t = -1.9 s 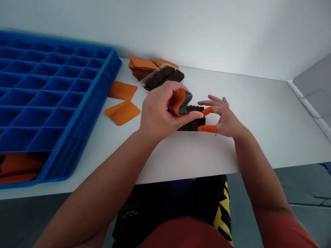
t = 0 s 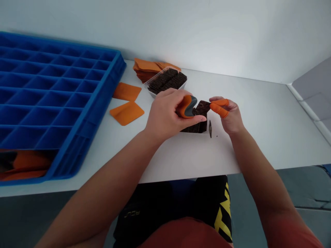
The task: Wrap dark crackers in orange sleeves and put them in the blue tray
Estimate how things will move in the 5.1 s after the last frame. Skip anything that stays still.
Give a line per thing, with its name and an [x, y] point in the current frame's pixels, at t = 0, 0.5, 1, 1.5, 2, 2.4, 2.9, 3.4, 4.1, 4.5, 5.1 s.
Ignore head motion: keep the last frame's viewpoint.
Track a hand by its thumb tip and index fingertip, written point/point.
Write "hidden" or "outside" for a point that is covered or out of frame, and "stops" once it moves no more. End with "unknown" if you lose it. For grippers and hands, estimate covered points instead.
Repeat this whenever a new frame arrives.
orange sleeve with gray lining: [187, 107] [192, 110] [197, 124] [194, 125] [195, 124] [192, 123] [188, 122] [201, 120] [214, 127] outside [7, 163]
dark cracker: [204, 107] [219, 100] [214, 123] [214, 112] [203, 119] [200, 123] hidden hidden hidden hidden hidden
left hand: [205, 118]/[191, 104] [205, 120]/[194, 108] [206, 132]/[210, 114] [202, 137]/[212, 107] [201, 136]/[211, 107] [201, 133]/[207, 108] [197, 131]/[201, 116] [206, 122]/[205, 114] [216, 129]/[201, 129] [1, 109]/[19, 105] outside
right hand: [210, 106]/[213, 107] [231, 103]/[215, 98] [226, 122]/[228, 122] [228, 113]/[228, 112] [209, 120]/[209, 111] [201, 130]/[198, 120] [195, 138]/[190, 122] [198, 130]/[197, 126] [226, 128]/[204, 108] [233, 118]/[205, 107] [218, 117]/[199, 114]

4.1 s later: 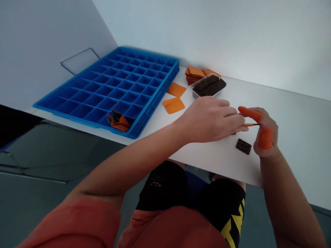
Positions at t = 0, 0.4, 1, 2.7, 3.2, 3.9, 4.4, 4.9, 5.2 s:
orange sleeve with gray lining: [250, 125] [138, 93] [120, 117] [114, 128] [118, 126] [125, 123] stops
left hand: [250, 129]/[234, 128] [131, 88]/[136, 88] [109, 113]/[114, 105] [125, 141]/[122, 129] [149, 135]/[147, 106] [255, 114]/[274, 96] [258, 120]/[258, 114] [265, 138]/[269, 131] [258, 125]/[260, 121]
right hand: [259, 132]/[241, 111] [269, 125]/[240, 111] [252, 122]/[232, 116] [241, 119]/[232, 115] [244, 115]/[239, 109] [297, 109]/[253, 94] [305, 111]/[237, 116] unknown

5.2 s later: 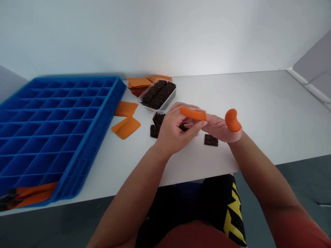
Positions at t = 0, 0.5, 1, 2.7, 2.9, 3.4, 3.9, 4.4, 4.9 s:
left hand: [205, 122]/[206, 117] [200, 114]/[204, 113] [193, 111]/[196, 116] [203, 108]/[205, 107] [205, 107]/[207, 108] [205, 115]/[210, 117] [203, 115]/[205, 117] [204, 110]/[202, 108] [201, 112]/[202, 116]
right hand: [232, 111]/[175, 112] [185, 140]/[203, 92] [179, 139]/[183, 102] [224, 104]/[202, 81] [220, 104]/[202, 79] [226, 105]/[199, 86] [224, 99]/[199, 84] [203, 113]/[194, 96] [194, 118]/[204, 121]

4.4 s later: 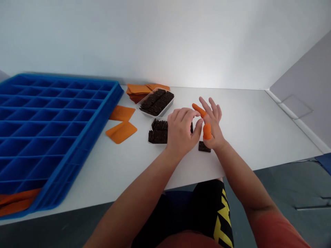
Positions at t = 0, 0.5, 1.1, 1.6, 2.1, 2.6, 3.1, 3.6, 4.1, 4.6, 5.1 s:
left hand: [200, 120]/[199, 118] [198, 122]/[197, 125] [195, 124]/[198, 129] [192, 127]/[196, 130] [192, 128]/[194, 131] [193, 132]/[193, 136] [192, 132]/[194, 134] [189, 127]/[191, 129] [200, 122]/[198, 124] [206, 123]/[202, 111] [208, 123]/[209, 119]
right hand: [200, 123]/[192, 107] [191, 126]/[199, 129] [193, 130]/[197, 131] [193, 131]/[197, 133] [191, 132]/[195, 135] [185, 138]/[193, 138] [185, 133]/[189, 130] [189, 129]/[184, 119] [191, 126]/[194, 105] [234, 118]/[191, 107] [212, 118]/[192, 97]

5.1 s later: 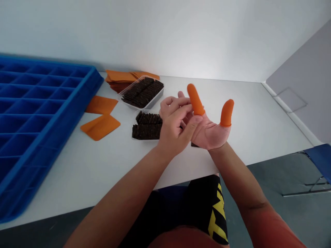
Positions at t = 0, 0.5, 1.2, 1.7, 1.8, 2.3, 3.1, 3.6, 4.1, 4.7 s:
dark cracker: [194, 145] hidden hidden hidden hidden [204, 161] [182, 111] [199, 94] [193, 99] [189, 103]
orange sleeve: [100, 127] [100, 127] [100, 127] [100, 127] [100, 127] [100, 127] [100, 127] [100, 127] [109, 121] [136, 107]
left hand: [200, 116]/[203, 110] [196, 114]/[202, 114] [215, 147]/[220, 131] [208, 149]/[206, 143] [206, 148]/[206, 142] [208, 159]/[213, 159] [185, 109]/[175, 85] [120, 124]/[105, 109] [104, 112]/[101, 110] [127, 89]/[128, 95]
right hand: [206, 110]/[183, 85] [180, 125]/[197, 90] [216, 97]/[212, 78] [232, 91]/[212, 89] [230, 90]/[211, 89] [216, 95]/[200, 98] [186, 121]/[186, 117] [202, 100]/[203, 100] [197, 103]/[198, 101] [192, 104]/[192, 103]

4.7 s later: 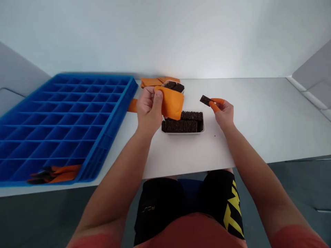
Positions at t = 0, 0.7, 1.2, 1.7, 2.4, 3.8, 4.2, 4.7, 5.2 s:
dark cracker: [206, 101] [205, 102] [203, 104] [204, 103] [204, 104] [201, 107] [200, 108] [199, 107] [199, 110]
orange sleeve: [170, 103] [148, 78] [143, 87] [154, 90] [165, 96] [181, 109] stops
left hand: [164, 89]/[161, 95] [156, 85]/[145, 79] [146, 84]/[141, 85] [156, 87]/[153, 85] [171, 97]/[167, 97] [187, 111]/[176, 112] [188, 111]/[177, 113] [187, 111]/[177, 113] [188, 113]/[181, 112]
right hand: [210, 102]/[210, 100] [209, 103]/[209, 102] [208, 105]/[207, 104] [209, 105]/[208, 103] [208, 105]/[207, 103] [208, 109]/[205, 106] [207, 110]/[205, 107] [206, 109]/[204, 107] [205, 112]/[204, 112]

